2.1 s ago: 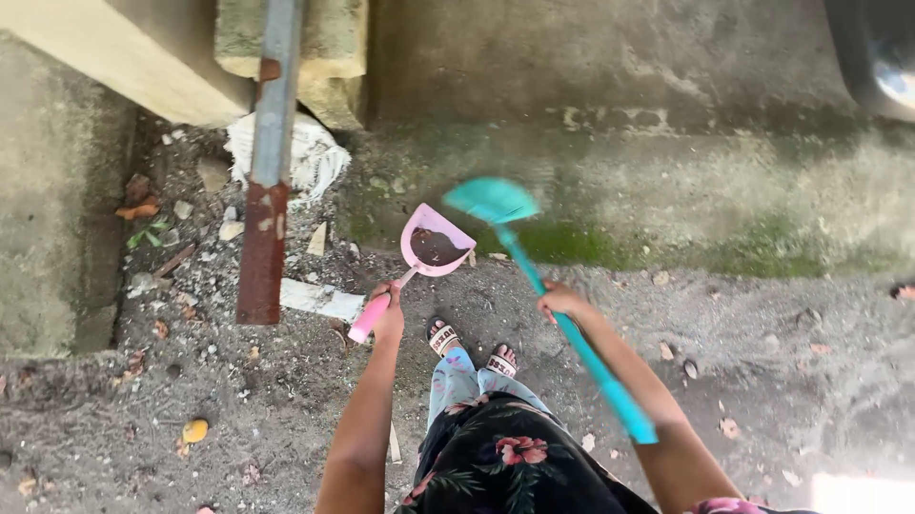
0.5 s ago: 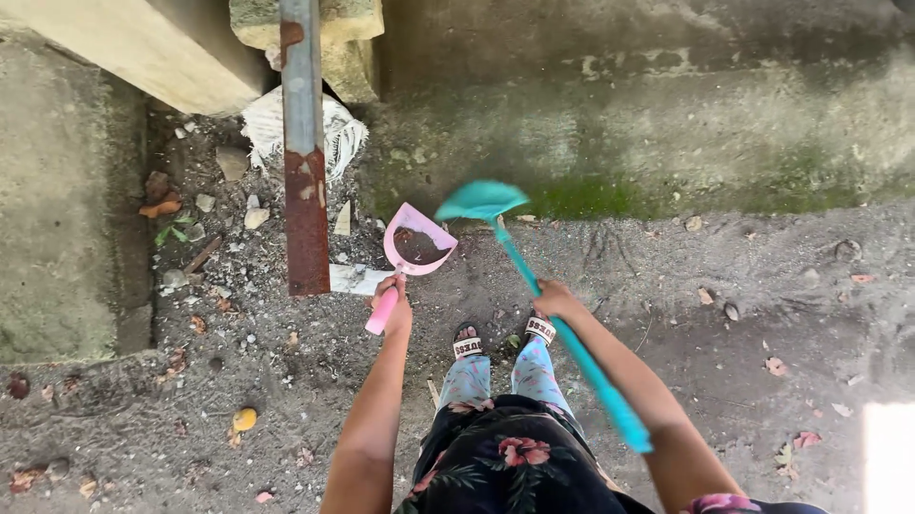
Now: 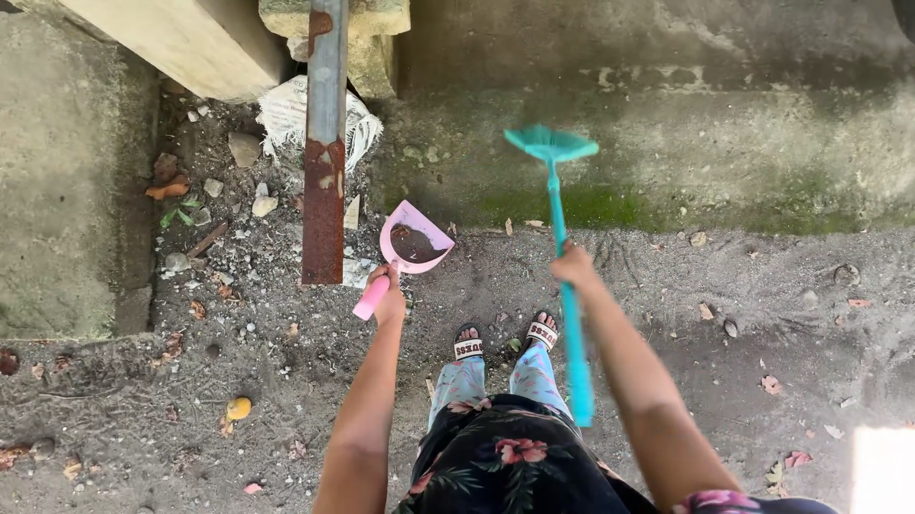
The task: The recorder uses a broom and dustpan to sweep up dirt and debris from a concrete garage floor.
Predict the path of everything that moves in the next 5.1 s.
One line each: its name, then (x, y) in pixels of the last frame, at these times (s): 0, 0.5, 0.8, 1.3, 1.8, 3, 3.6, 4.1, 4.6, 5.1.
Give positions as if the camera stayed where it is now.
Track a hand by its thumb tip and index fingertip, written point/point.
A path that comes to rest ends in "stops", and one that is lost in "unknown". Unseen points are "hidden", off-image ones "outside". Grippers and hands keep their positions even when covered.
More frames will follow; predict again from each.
pink long-handled dustpan: (410, 248) (417, 239) (436, 238) (418, 232) (402, 246) (408, 241) (543, 152) (658, 103) (680, 66) (751, 10)
teal plastic broom: (562, 250) (559, 277) (575, 267) (568, 239) (538, 262) (523, 268) (671, 227) (764, 213) (788, 202) (840, 177)
left hand: (394, 262)/(393, 270) (400, 249)/(397, 255) (407, 249)/(404, 254) (391, 245)/(391, 254) (394, 247)/(390, 259) (408, 240)/(404, 246) (518, 155)/(510, 169) (640, 100)/(623, 116) (667, 49)/(648, 66) outside/(702, 3)
right hand: (560, 267)/(564, 247) (563, 305)/(560, 272) (561, 283)/(570, 271) (560, 249)/(559, 227) (536, 277)/(535, 257) (513, 278)/(505, 270) (663, 224)/(660, 229) (753, 204)/(748, 208) (773, 193)/(765, 192) (832, 157)/(826, 164)

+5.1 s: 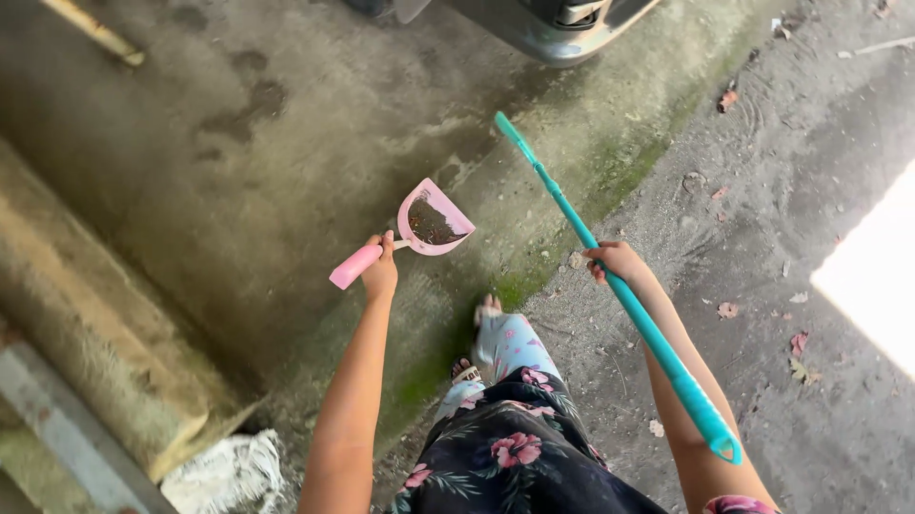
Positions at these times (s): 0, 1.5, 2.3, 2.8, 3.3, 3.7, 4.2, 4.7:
pink long-handled dustpan: (425, 226) (397, 84) (395, 116) (390, 117) (370, 81) outside outside outside
teal plastic broom: (605, 264) (538, 204) (467, 242) (489, 234) (464, 196) (460, 118) (440, 95) (440, 98)
left hand: (389, 230)/(388, 249) (373, 66)/(362, 78) (368, 87)/(358, 101) (361, 88)/(352, 103) (334, 52)/(330, 69) outside/(332, 3) outside outside
right hand: (586, 254)/(587, 258) (525, 201)/(529, 205) (458, 236)/(461, 241) (473, 231)/(487, 225) (447, 188)/(458, 183) (451, 102)/(476, 93) (425, 95)/(443, 87) (433, 79)/(454, 76)

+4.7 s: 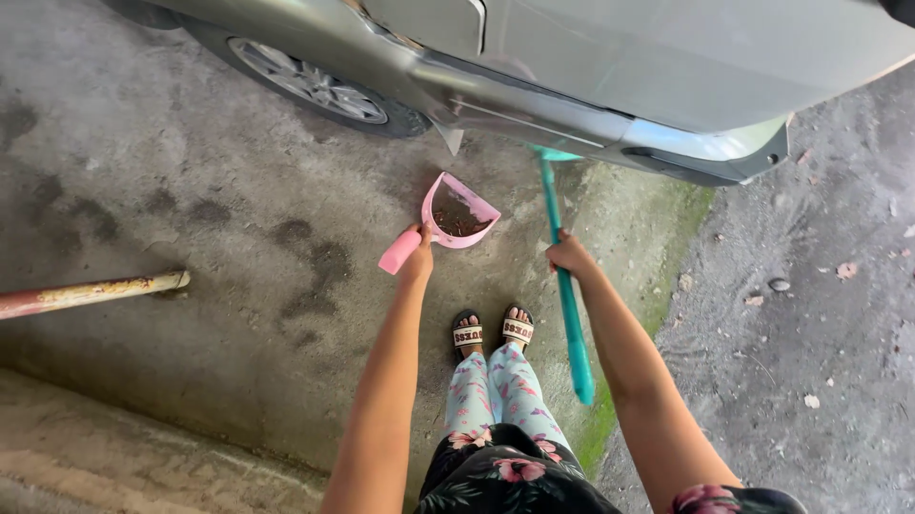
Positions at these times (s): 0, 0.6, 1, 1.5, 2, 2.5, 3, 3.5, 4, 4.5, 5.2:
pink long-handled dustpan: (452, 217) (443, 241) (423, 263) (412, 291) (411, 327) (422, 361) (426, 400) (426, 394) (425, 404) (450, 444) (477, 468)
teal plastic broom: (560, 260) (594, 249) (566, 257) (542, 267) (588, 242) (592, 333) (573, 330) (606, 319) (584, 377) (614, 319) (600, 392)
left hand: (430, 220)/(425, 232) (404, 258)/(404, 271) (395, 275)/(394, 291) (388, 304)/(389, 316) (384, 350)/(386, 360) (400, 378)/(398, 386) (406, 418)/(404, 423) (398, 409)/(398, 419) (412, 425)/(408, 430) (425, 471)/(429, 477) (456, 488)/(453, 490)
right hand: (550, 248)/(558, 225) (572, 235)/(576, 210) (554, 270)/(534, 253) (538, 281)/(536, 270) (574, 251)/(574, 241) (585, 350)/(565, 333) (566, 342)/(567, 340) (591, 331)/(583, 311) (568, 386)/(559, 378) (608, 330)/(613, 328) (578, 398)/(572, 392)

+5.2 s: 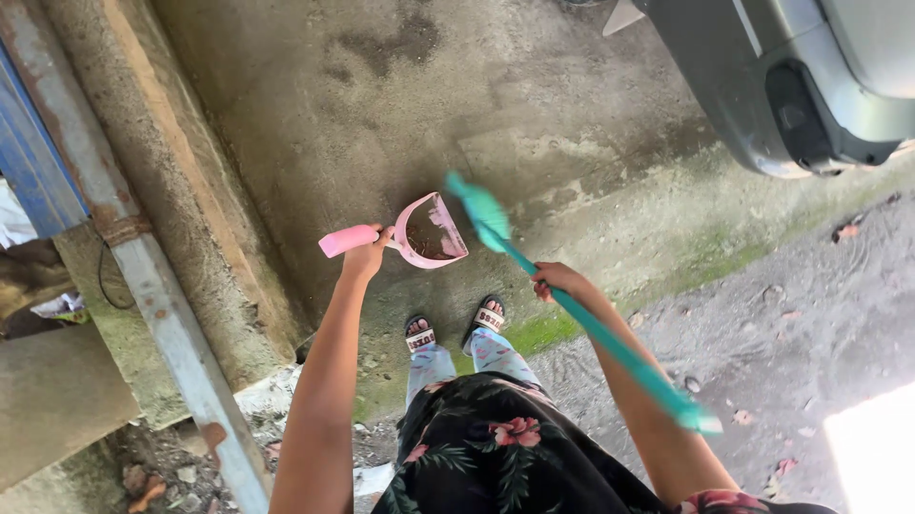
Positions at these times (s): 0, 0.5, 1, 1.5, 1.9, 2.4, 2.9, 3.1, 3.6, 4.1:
pink long-handled dustpan: (420, 234) (389, 249) (383, 255) (370, 260) (358, 260) (349, 267) (345, 317) (343, 336) (327, 386) (323, 384)
teal plastic broom: (550, 287) (581, 304) (556, 330) (497, 325) (549, 310) (505, 300) (537, 297) (550, 319) (503, 329) (528, 334)
left hand: (394, 227)/(384, 235) (355, 237)/(346, 243) (346, 238)/(338, 244) (337, 248)/(328, 256) (323, 249)/(317, 258) (319, 264)/(313, 275) (293, 355)/(312, 361) (292, 400)/(314, 390) (288, 479)/(313, 464) (283, 483)/(306, 466)
right hand: (531, 276)/(528, 272) (565, 287)/(567, 286) (531, 318)/(525, 306) (483, 313)/(481, 314) (529, 295)/(530, 296) (474, 291)/(474, 288) (508, 285)/(505, 290) (517, 310)/(504, 319) (475, 339)/(480, 335) (502, 342)/(509, 343)

